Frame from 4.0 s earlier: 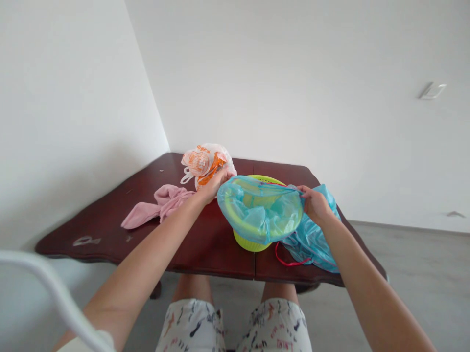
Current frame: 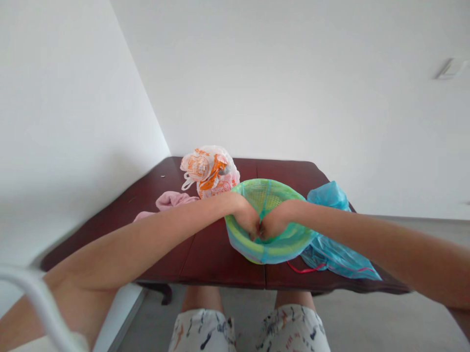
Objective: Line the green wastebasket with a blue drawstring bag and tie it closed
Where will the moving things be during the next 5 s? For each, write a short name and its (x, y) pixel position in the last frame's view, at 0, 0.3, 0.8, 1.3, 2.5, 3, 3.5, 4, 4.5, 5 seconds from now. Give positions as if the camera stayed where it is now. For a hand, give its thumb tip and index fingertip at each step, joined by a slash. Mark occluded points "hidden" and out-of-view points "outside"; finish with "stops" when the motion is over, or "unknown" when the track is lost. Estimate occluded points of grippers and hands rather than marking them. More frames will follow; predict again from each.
blue drawstring bag: (266, 227) (270, 223) (270, 223) (270, 223) (270, 223) (270, 223) (259, 223) (255, 220) (259, 224) (262, 218)
crumpled orange and white plastic wrapper: (203, 169) (203, 169) hidden hidden (253, 230) (258, 226) stops
left hand: (258, 237)/(256, 236) (238, 160)/(235, 150) unknown
right hand: (256, 227)/(259, 223) (295, 204)/(285, 199) (349, 249)/(339, 248) (325, 249)/(318, 250) (332, 257)/(322, 260) (299, 252)/(304, 238) (290, 246)/(286, 245) (300, 244)/(301, 240) (259, 261)/(264, 263) (285, 243)/(282, 243)

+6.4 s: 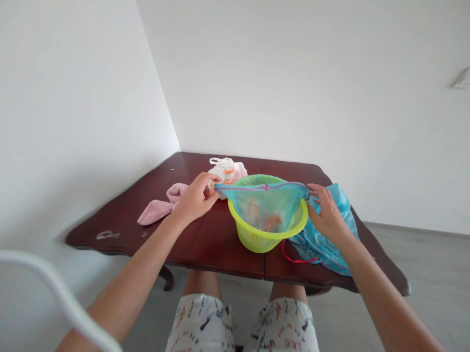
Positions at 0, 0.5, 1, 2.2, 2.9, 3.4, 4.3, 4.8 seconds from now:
left hand: (217, 192)/(220, 182) (233, 184)/(233, 182) (229, 176)/(231, 166) (216, 151)/(214, 152) (225, 139)/(226, 124) (261, 123)/(256, 143) (285, 191)/(291, 160) (310, 160)/(280, 187)
right hand: (304, 203)/(305, 187) (305, 184)/(297, 186) unknown

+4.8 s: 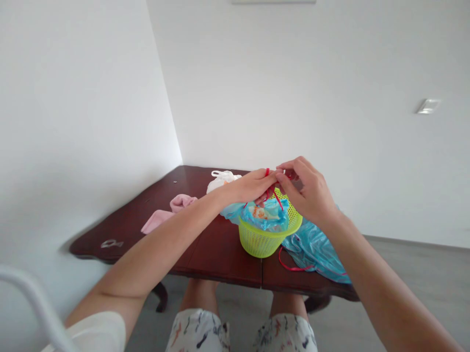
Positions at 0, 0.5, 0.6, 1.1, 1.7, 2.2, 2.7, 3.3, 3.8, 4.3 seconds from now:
blue drawstring bag: (263, 214) (262, 211) (262, 210) (262, 212) (264, 211) (266, 213) (265, 215) (262, 216) (258, 217) (269, 191)
left hand: (293, 171)/(272, 193) (270, 163)/(276, 183) (265, 160)/(274, 176) (278, 185)/(276, 183) (247, 169)/(271, 159) (252, 205)/(249, 191) (257, 222)/(260, 204) (253, 240)/(264, 231) (243, 210)/(247, 213) (207, 199)/(208, 203)
right hand: (278, 175)/(276, 174) (282, 184)/(280, 182) (276, 190)/(278, 190) (273, 181)/(270, 179) (282, 180)/(279, 186) (297, 187)/(294, 194) (291, 190)/(287, 195) (281, 191)/(277, 194) (251, 219)/(246, 221) (281, 143)/(280, 139)

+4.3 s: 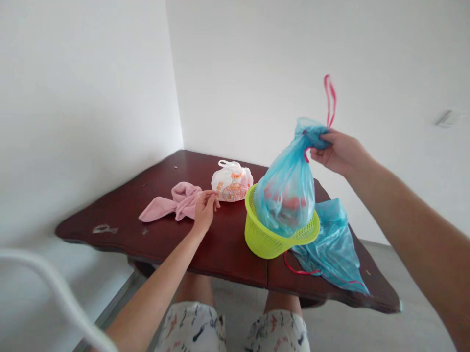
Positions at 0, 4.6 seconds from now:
pink cloth: (175, 202) (262, 197)
left hand: (217, 192)/(217, 196) (261, 243)/(248, 204)
right hand: (311, 139)/(310, 135) (276, 209)/(264, 211)

